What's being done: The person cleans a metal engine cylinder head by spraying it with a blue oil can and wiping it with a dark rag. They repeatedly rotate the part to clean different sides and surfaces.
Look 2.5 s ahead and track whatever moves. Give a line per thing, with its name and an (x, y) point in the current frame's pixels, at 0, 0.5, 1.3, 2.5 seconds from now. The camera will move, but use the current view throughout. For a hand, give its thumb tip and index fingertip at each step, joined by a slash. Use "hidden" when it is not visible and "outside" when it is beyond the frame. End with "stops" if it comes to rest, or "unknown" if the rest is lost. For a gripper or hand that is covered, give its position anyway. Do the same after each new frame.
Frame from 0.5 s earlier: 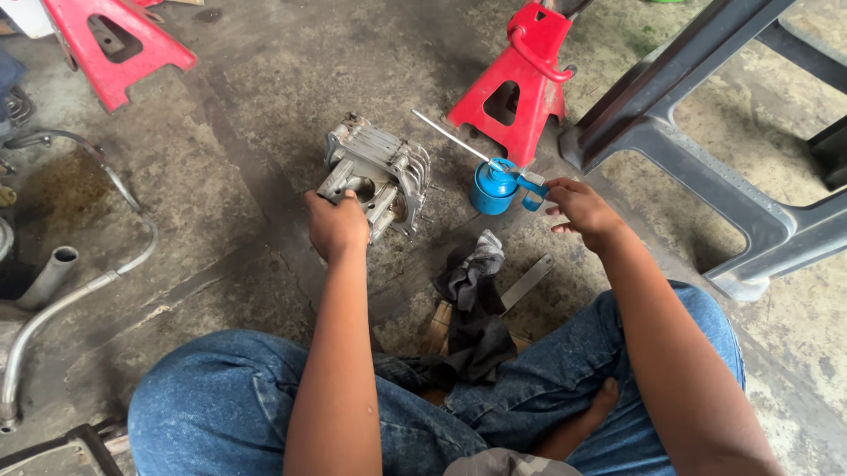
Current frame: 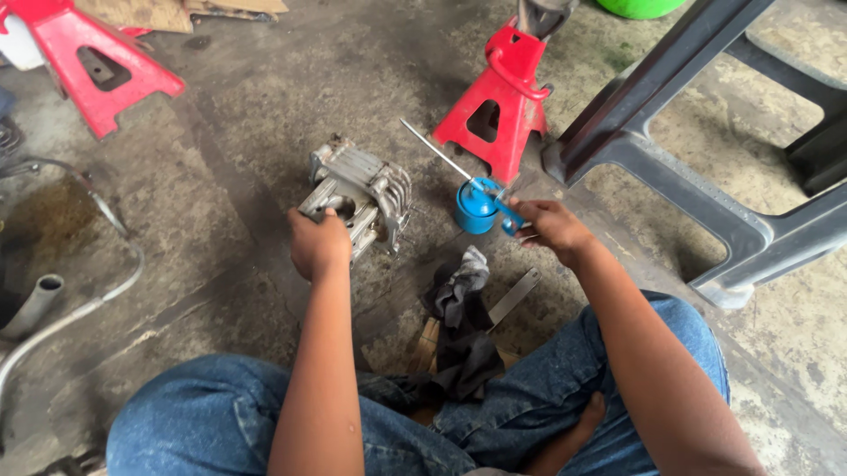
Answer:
left hand: (331, 212)/(300, 212) (324, 206)/(289, 196) (321, 198)/(296, 181) (320, 198)/(295, 180)

